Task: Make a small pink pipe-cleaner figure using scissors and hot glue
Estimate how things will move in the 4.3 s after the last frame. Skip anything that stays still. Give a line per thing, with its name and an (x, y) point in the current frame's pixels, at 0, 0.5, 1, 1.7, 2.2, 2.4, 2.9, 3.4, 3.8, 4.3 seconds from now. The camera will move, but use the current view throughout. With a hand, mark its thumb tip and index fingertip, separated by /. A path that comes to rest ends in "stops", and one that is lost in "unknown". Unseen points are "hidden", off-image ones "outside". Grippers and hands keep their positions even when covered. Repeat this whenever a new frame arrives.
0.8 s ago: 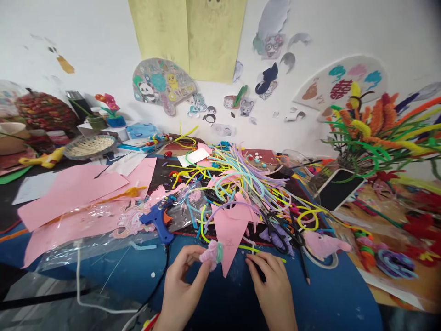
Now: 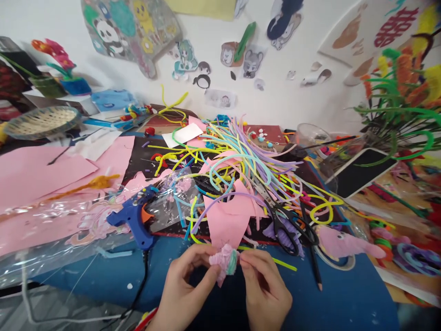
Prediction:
small pink and teal pipe-cleaner figure: (225, 262) (224, 262) (223, 262) (223, 260) (222, 257) (223, 257) (223, 254) stops
left hand: (218, 264)/(219, 258) (217, 266)/(220, 259) (215, 266)/(218, 259) (214, 267)/(216, 259) (214, 261)/(215, 254) (214, 261)/(215, 253) (215, 258)/(215, 250) stops
right hand: (243, 260)/(239, 262) (240, 261)/(234, 256) (240, 267)/(233, 261) (247, 269)/(238, 263) (248, 260)/(246, 254) (245, 256)/(242, 254) (243, 265)/(238, 270) (239, 264)/(233, 265) (239, 269)/(233, 270) (237, 265)/(231, 265)

